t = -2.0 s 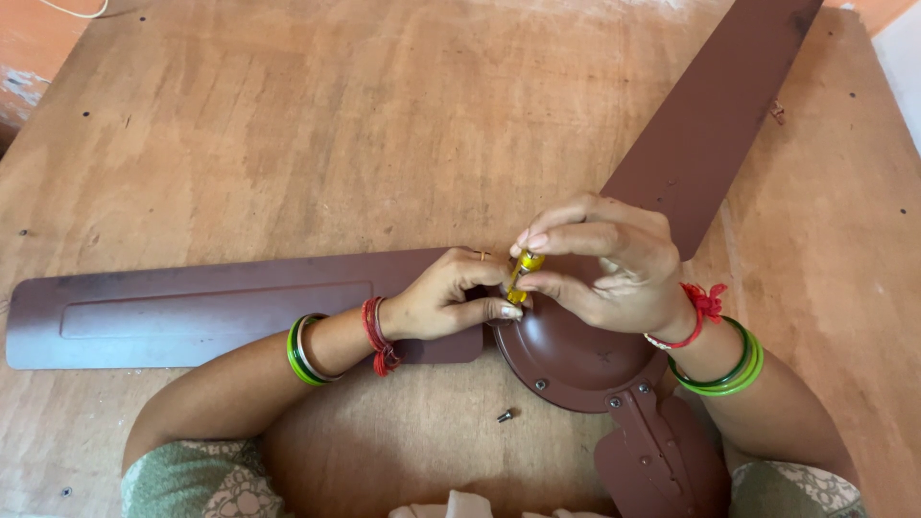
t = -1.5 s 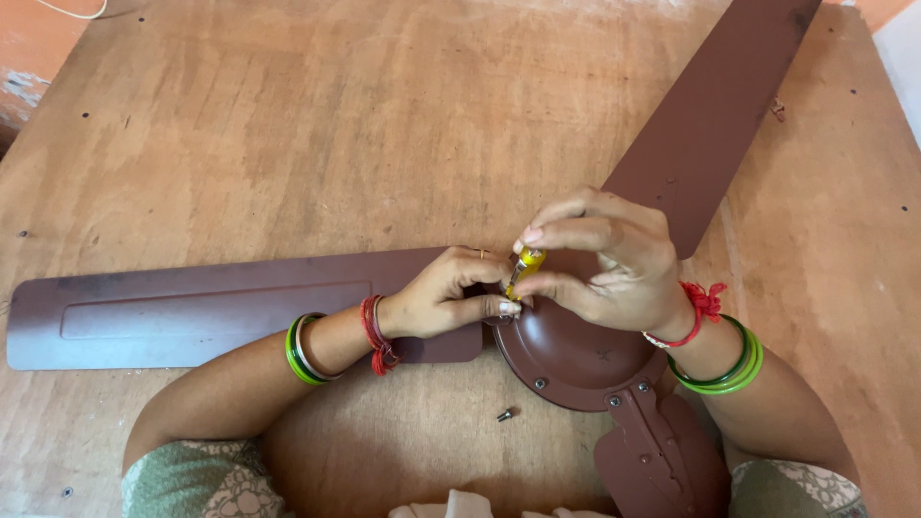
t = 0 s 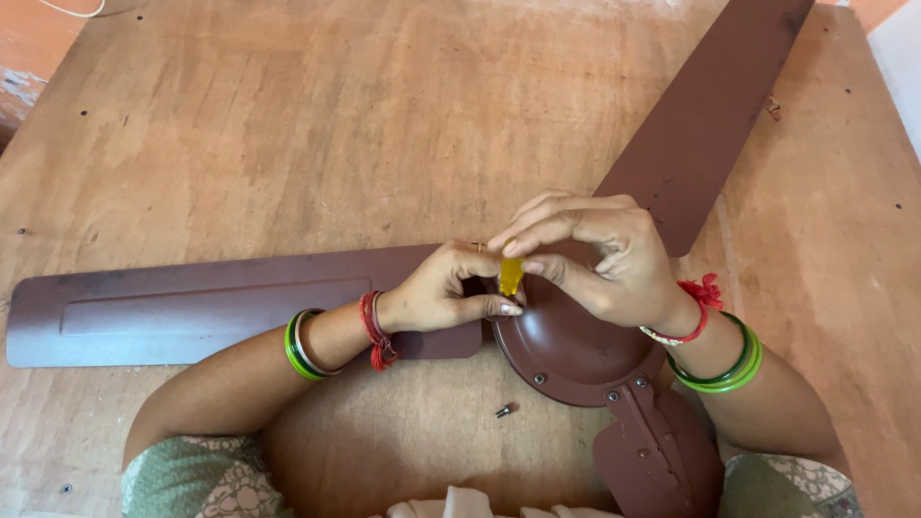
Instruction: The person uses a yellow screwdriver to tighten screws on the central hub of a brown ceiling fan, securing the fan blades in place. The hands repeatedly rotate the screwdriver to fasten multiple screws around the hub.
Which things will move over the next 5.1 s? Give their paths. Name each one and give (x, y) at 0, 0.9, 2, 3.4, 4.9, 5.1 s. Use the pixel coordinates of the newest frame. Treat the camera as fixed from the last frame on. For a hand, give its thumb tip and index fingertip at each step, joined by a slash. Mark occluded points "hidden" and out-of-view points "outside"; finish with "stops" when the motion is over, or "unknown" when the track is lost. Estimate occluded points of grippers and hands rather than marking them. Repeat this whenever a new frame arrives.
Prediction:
yellow screwdriver: (511, 276) (515, 273) (515, 277) (515, 276) (513, 267) (517, 256)
right hand: (517, 268)/(509, 252) (524, 292)/(512, 258) (531, 282)/(518, 259) (519, 277)/(522, 256) (526, 274)/(519, 238) (531, 241)/(518, 217)

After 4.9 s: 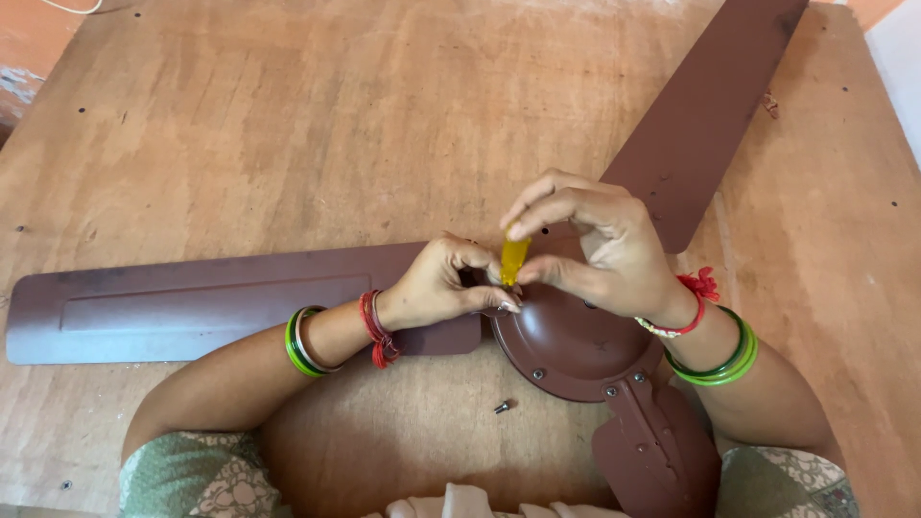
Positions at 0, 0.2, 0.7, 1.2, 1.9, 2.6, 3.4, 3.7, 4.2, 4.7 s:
left hand: (511, 306)/(514, 296) (507, 303)/(515, 292) (509, 305)/(515, 297) (507, 318)/(517, 305) stops
right hand: (526, 269)/(519, 233) (531, 236)/(518, 212) (530, 245)/(517, 217) (530, 251)/(513, 235) (536, 259)/(526, 232) (535, 265)/(528, 247) (528, 277)/(517, 256) (531, 273)/(525, 247) (534, 282)/(517, 253) (521, 281)/(515, 252)

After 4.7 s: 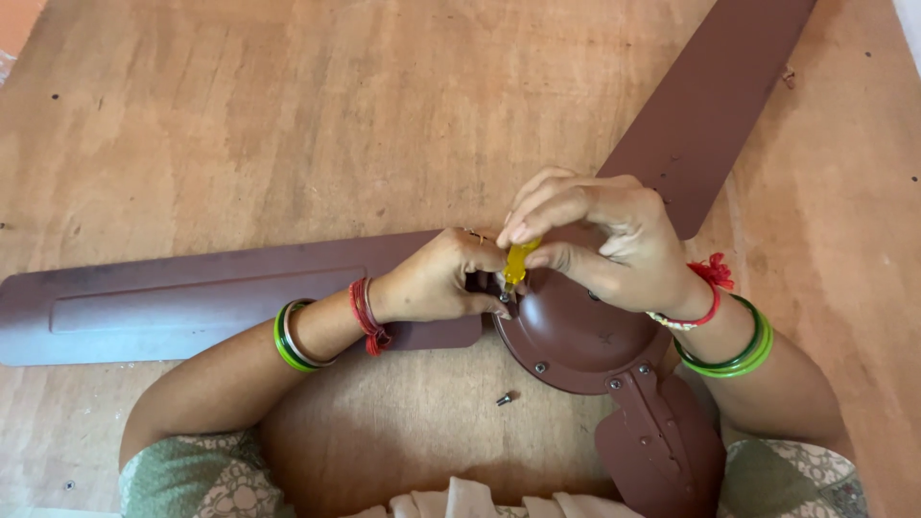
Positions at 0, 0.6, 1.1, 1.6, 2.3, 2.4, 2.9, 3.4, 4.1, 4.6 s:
yellow screwdriver: (517, 263) (515, 266) (511, 265) (515, 254) (515, 259) (516, 266) (521, 252) (515, 257) (517, 255) (558, 213)
right hand: (521, 271)/(515, 242) (519, 263)/(511, 234) (526, 278)/(508, 248) (520, 259)/(516, 234) (527, 263)/(520, 238) (533, 272)/(525, 247) (523, 249)/(514, 228) (535, 255)/(522, 225) (529, 266)/(515, 226) (578, 202)/(592, 156)

